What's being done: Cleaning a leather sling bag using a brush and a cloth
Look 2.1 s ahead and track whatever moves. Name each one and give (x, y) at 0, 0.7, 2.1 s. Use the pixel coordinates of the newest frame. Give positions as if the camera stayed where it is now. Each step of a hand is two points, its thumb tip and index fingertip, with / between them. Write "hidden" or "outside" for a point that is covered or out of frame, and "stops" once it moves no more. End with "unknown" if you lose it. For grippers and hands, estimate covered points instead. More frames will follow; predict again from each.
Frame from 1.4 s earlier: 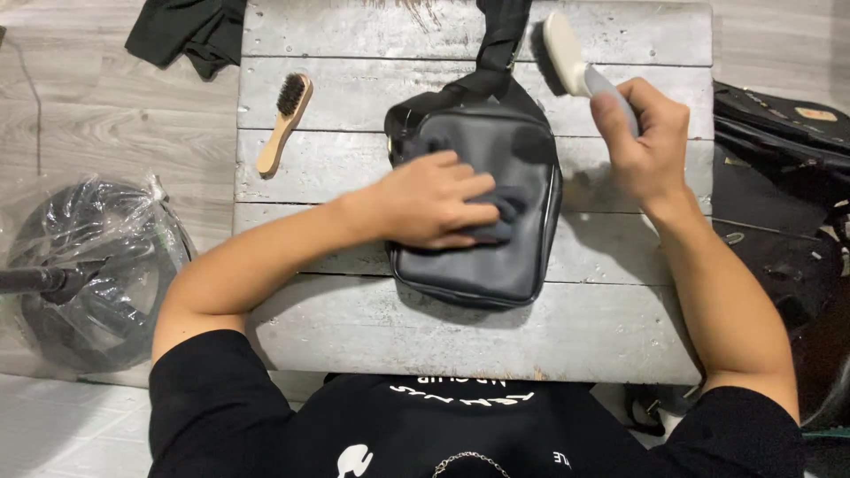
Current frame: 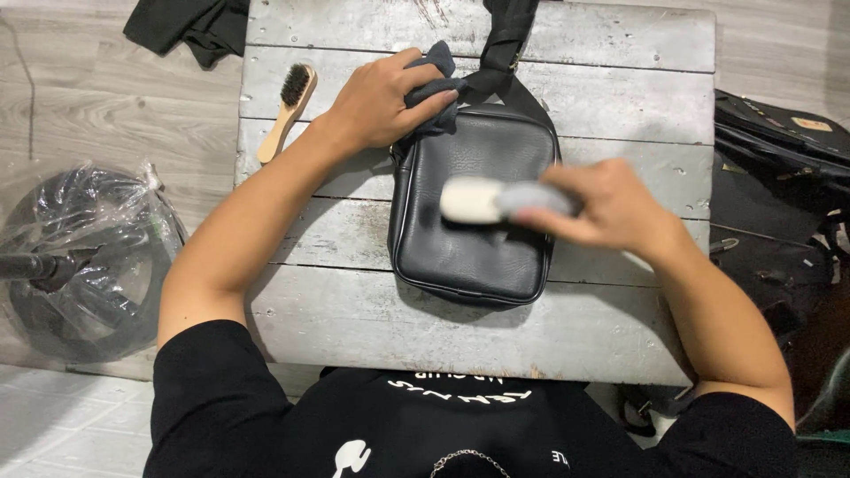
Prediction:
white brush with gray handle: (505, 202) (559, 103) (529, 147)
dark gray cloth: (432, 90) (453, 132) (451, 131)
left hand: (451, 95)/(441, 83) (467, 166)/(465, 142) (476, 164)/(465, 138)
right hand: (526, 219)/(539, 202) (573, 120)/(590, 127) (544, 164)/(571, 153)

